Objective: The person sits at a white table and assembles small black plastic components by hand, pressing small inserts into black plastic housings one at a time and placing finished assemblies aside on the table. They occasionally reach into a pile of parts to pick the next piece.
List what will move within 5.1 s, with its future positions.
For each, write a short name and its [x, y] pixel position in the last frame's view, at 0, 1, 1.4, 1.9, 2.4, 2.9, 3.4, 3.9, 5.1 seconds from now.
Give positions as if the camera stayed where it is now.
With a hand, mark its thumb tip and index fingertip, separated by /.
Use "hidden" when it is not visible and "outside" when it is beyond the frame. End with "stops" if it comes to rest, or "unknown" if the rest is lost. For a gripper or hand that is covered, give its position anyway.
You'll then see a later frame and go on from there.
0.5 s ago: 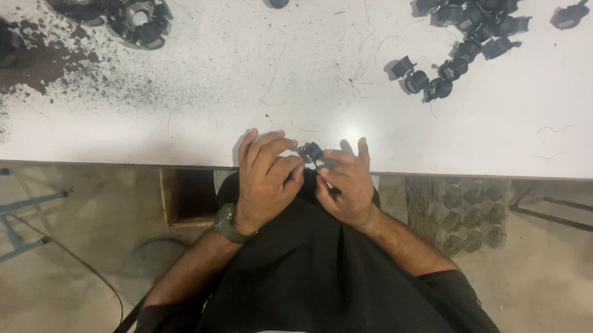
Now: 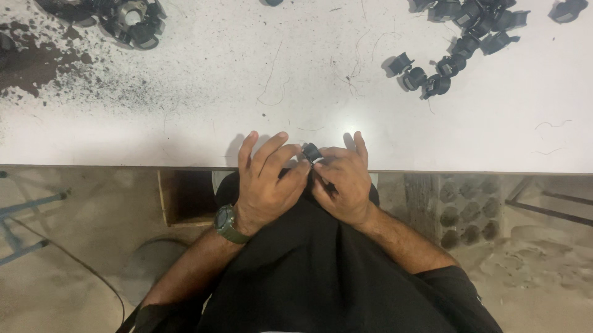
small black plastic housing: [311, 152] [307, 151] [304, 147] [307, 154] [308, 157] [306, 159] [305, 158] [308, 155] [415, 37]
small black plastic housing: [272, 2] [272, 2] [272, 2] [272, 2] [272, 2] [272, 2] [272, 2] [272, 2] outside
small thin hand tool: [321, 176] [326, 150] [328, 139] [324, 141] [320, 141] [317, 143] [316, 143] [323, 136] [344, 120]
left hand: [306, 165]/[304, 166] [297, 164]/[296, 159] [289, 142]/[287, 143] [295, 157]/[292, 150] [298, 157]/[296, 154] [295, 168]/[296, 164] [295, 170]/[296, 164] [293, 161]/[287, 159] outside
right hand: [316, 171]/[318, 171] [314, 169]/[313, 168] [307, 167]/[320, 144] [305, 166]/[314, 147] [304, 168]/[312, 152] [301, 171]/[312, 153] [300, 171]/[310, 152] [311, 166]/[318, 150] [354, 136]/[348, 127]

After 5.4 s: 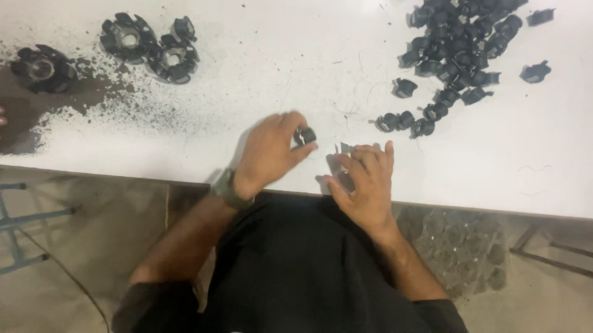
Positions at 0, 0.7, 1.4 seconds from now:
small black plastic housing: [305, 137] [312, 176] [309, 179]
small thin hand tool: [342, 152] [326, 167] [319, 201]
left hand: [313, 146]/[301, 135] [302, 182]/[301, 175] [299, 190]/[298, 184]
right hand: [328, 179]/[336, 158] [307, 189]/[320, 173] [314, 197]/[318, 192]

